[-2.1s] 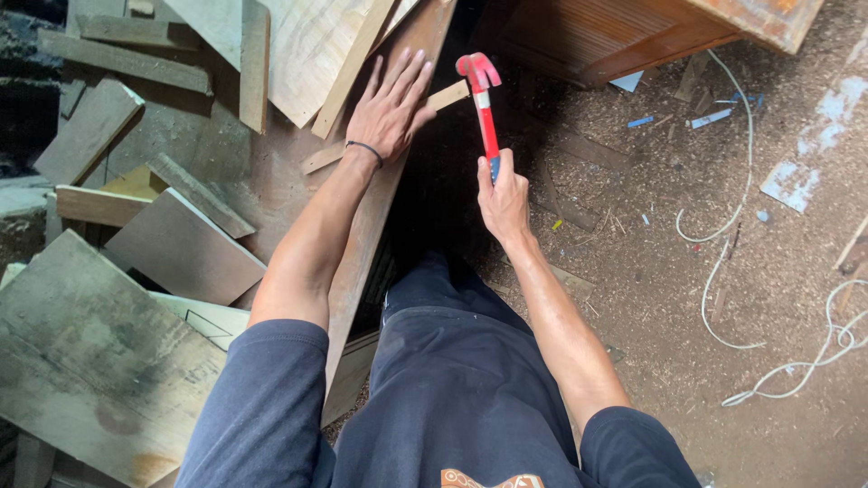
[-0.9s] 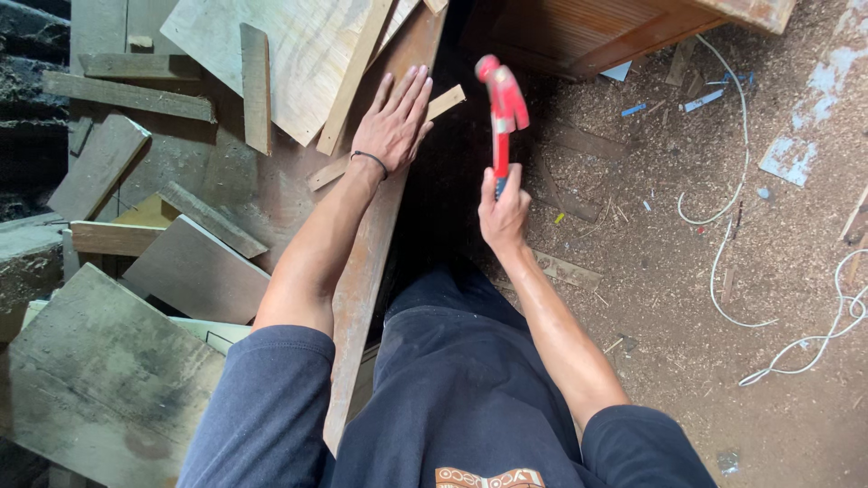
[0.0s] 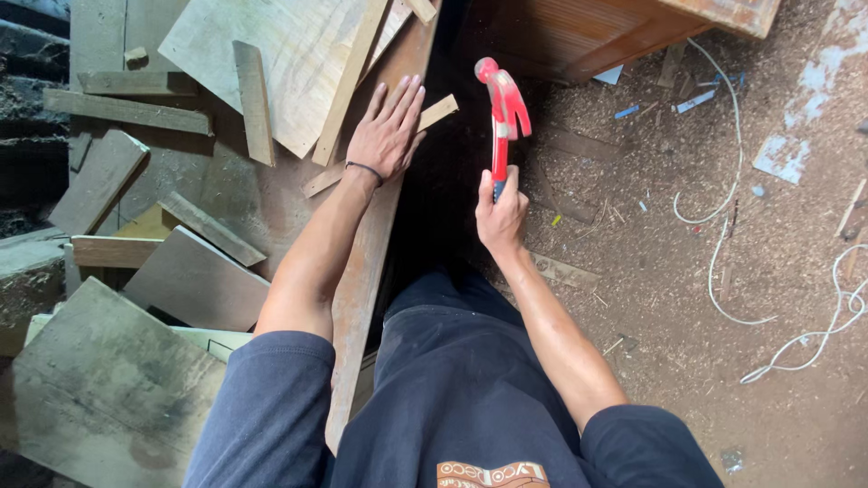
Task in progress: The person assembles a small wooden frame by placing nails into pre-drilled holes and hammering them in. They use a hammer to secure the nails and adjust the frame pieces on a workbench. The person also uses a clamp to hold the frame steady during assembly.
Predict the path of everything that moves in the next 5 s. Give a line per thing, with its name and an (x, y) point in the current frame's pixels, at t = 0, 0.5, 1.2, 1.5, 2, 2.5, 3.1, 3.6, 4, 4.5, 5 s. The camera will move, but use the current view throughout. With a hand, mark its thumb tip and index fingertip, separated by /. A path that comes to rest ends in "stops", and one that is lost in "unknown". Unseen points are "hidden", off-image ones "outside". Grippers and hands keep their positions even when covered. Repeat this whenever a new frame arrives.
red claw hammer: (500, 140) (476, 138) (475, 139) (466, 145) (495, 122) (590, 86) (686, 59) (683, 47) (680, 51) (687, 59) (687, 54)
thin wooden strip: (382, 146) (385, 143) (382, 152) (378, 150) (402, 149) (500, 74) outside outside outside outside outside
left hand: (423, 134)/(418, 86) (424, 134)/(419, 85) (420, 137)/(415, 89) (420, 137)/(415, 90) (432, 137)/(424, 112) (518, 75)/(513, 41) (631, 28)/(636, 10) (655, 20)/outside (654, 23)/outside stops
right hand: (478, 175)/(488, 180) (472, 178)/(482, 181) (466, 174)/(477, 174) (465, 180)/(471, 182) (494, 157)/(501, 156) (584, 124)/(587, 124) (670, 91)/(672, 99) (669, 76)/(673, 84) (667, 75)/(665, 89) (670, 78)/(674, 86) (678, 71)/(683, 78)

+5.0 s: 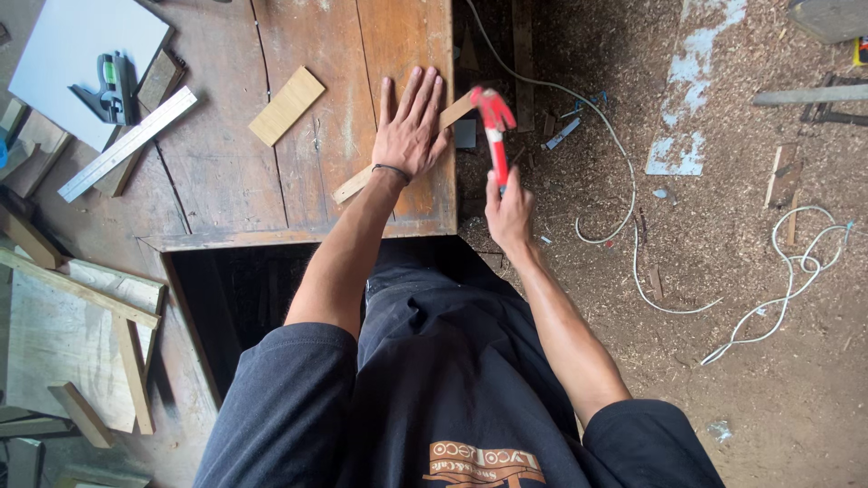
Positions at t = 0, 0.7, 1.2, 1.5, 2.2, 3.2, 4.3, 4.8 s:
red claw hammer: (496, 144) (501, 135) (522, 124) (528, 127) (514, 99) (243, 83) (176, 182) (87, 316)
thin wooden strip: (406, 148) (405, 143) (402, 145) (412, 113) (402, 99) (353, 87) stops
thin wooden strip: (134, 374) (134, 374) (134, 374) (134, 374) (134, 374) (64, 342) (90, 356) (68, 418)
left hand: (447, 128)/(436, 74) (445, 130)/(434, 74) (438, 127)/(428, 103) (422, 104)/(423, 87) (420, 105)/(414, 75) (101, 214)/(88, 219) (112, 332)/(82, 339) (84, 394)/(61, 405)
right hand: (493, 170)/(504, 163) (489, 168)/(505, 157) (522, 157)/(511, 161) (513, 156)/(528, 155) (508, 132)/(518, 118) (263, 145)/(279, 118) (209, 214)/(213, 192) (137, 329)/(125, 311)

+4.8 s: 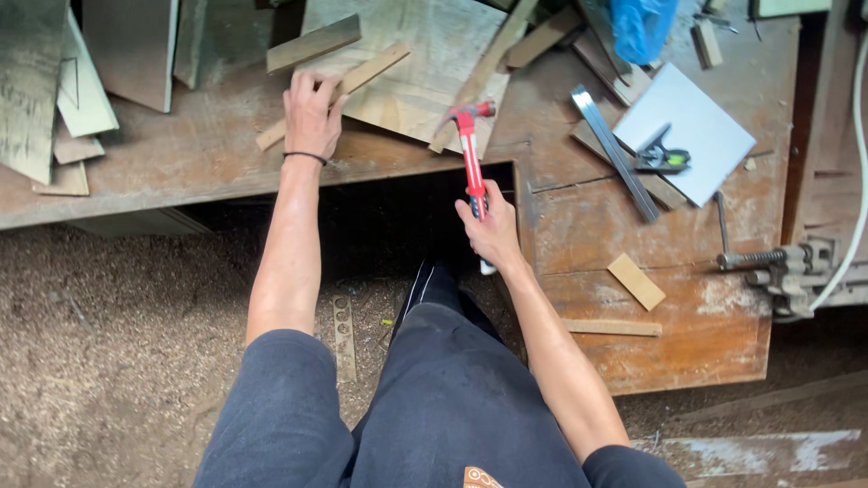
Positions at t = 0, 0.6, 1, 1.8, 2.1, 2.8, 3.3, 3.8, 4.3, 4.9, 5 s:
red claw hammer: (472, 165) (425, 122) (468, 141) (608, 355) (597, 381) (604, 359) (595, 310) (597, 292) (593, 297) (629, 230) (634, 238)
thin wooden strip: (334, 95) (284, 65) (336, 102) (582, 325) (585, 316) (590, 298) (589, 286) (583, 277) (565, 279) stops
left hand: (345, 100)/(338, 81) (338, 78)/(330, 56) (377, 110)/(371, 82) (527, 298)/(549, 295) (530, 292)/(546, 292) (539, 287)/(564, 287) (541, 287)/(553, 287) (538, 280)/(549, 281) (524, 291)/(572, 271) (532, 289)/(571, 257) (530, 289)/(569, 258)
right hand: (458, 203)/(471, 192) (417, 160)/(431, 144) (451, 173)/(469, 159) (575, 370)/(601, 360) (607, 429)/(580, 371) (639, 354)/(617, 352) (641, 275)/(620, 287) (647, 250)/(626, 266) (638, 254)/(624, 264) (636, 208)/(628, 213) (640, 225)/(636, 227)

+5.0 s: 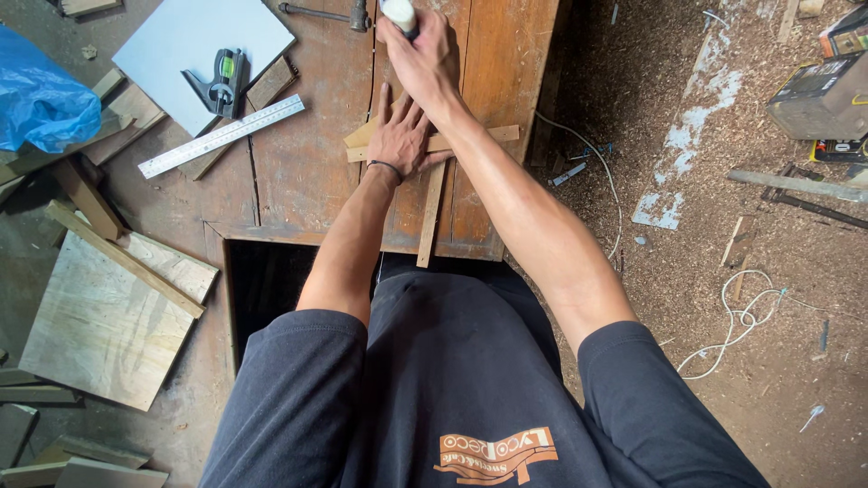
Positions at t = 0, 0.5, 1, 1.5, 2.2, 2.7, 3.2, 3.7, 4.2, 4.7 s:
red claw hammer: (404, 30) (477, 126) (512, 122) (512, 124) outside outside outside (545, 62) (543, 52) (419, 38)
thin wooden strip: (431, 144) (434, 141) (436, 128) (456, 117) outside outside outside outside outside (263, 22)
small flat wooden block: (364, 133) (364, 133) (364, 133) (364, 133) (364, 133) (364, 133) (364, 133) outside outside outside
metal nail: hidden hidden hidden (433, 124) (407, 24) outside outside (501, 40) hidden hidden
left hand: (457, 157)/(437, 93) (460, 144)/(428, 79) (448, 133)/(444, 94) (440, 107)/(436, 102) (419, 21)/(405, 21) (302, 38)/(316, 70) (359, 67)/(347, 53) (431, 31)/outside (361, 30)/(346, 18) (273, 84)/(250, 74)
right hand: (385, 22)/(391, 24) (493, 83)/(505, 108) (570, 76)/(582, 110) (514, 82)/(531, 118) (413, 6)/outside outside outside (511, 43)/(518, 42) (495, 26)/(503, 25) (345, 81)/(331, 69)

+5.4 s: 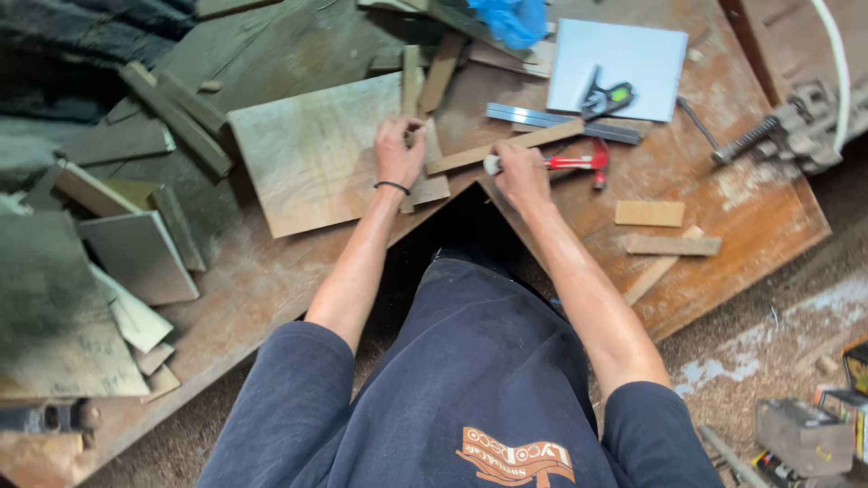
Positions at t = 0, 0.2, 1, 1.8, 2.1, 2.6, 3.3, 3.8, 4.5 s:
red claw hammer: (559, 163) (561, 152) (557, 120) stops
thin wooden strip: (505, 146) (505, 146) (478, 158) (498, 138) (475, 132) stops
metal nail: hidden hidden hidden (520, 152) (512, 111) (498, 30) hidden hidden hidden
blue plastic bag: (511, 19) (511, 19) (511, 19) (511, 19) (511, 19) outside outside outside outside
light plywood panel: (332, 152) (332, 152) (332, 152) (332, 152) (332, 152) (332, 152) (332, 152) (332, 152) (302, 182)
left hand: (419, 130)/(416, 126) (426, 150)/(423, 145) (505, 171)/(496, 168) (513, 157)/(511, 149) (471, 98)/(468, 87) (441, 6)/outside outside outside (278, 252)/(254, 244)
right hand: (499, 164)/(494, 153) (509, 140)/(509, 124) (523, 191)/(527, 187) (523, 160)/(525, 152) (503, 105)/(503, 105) (496, 39)/(495, 43) (469, 19)/(475, 18) (442, 26)/(448, 9) (333, 217)/(318, 200)

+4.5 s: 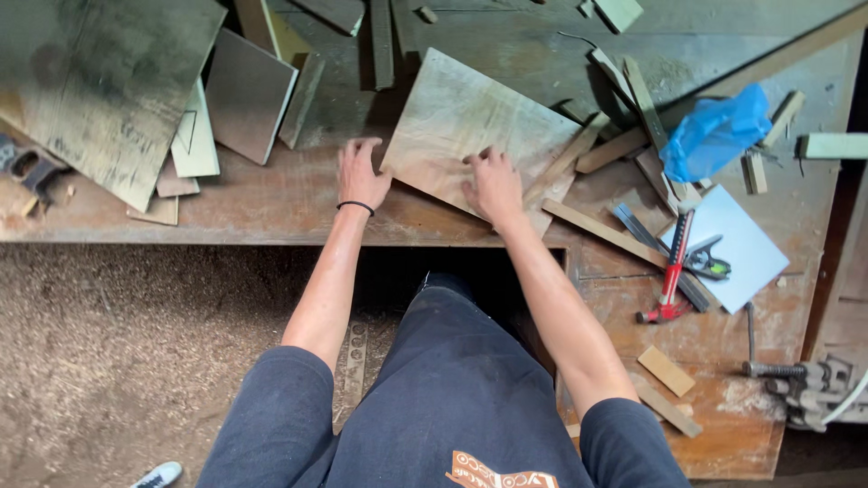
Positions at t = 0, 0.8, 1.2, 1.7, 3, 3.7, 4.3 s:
light plywood panel: (481, 142) (478, 124) (480, 126) (528, 146) stops
large stained plywood board: (108, 81) (108, 81) (108, 81) (108, 81) (51, 98) (88, 75) (132, 29)
dark brown square panel: (250, 95) (250, 95) (250, 95) (250, 95) (283, 99) (303, 96) (303, 86)
left hand: (391, 169)/(380, 145) (402, 189)/(366, 138) (403, 190)/(364, 138) (393, 183)/(382, 166) (171, 173)/(162, 162) (129, 162)/(116, 153) (229, 156)/(224, 147)
right hand: (468, 187)/(469, 163) (504, 197)/(523, 169) (508, 199)/(530, 173) (479, 194)/(482, 185) (271, 172)/(306, 147) (325, 124)/(341, 120) (336, 145)/(365, 128)

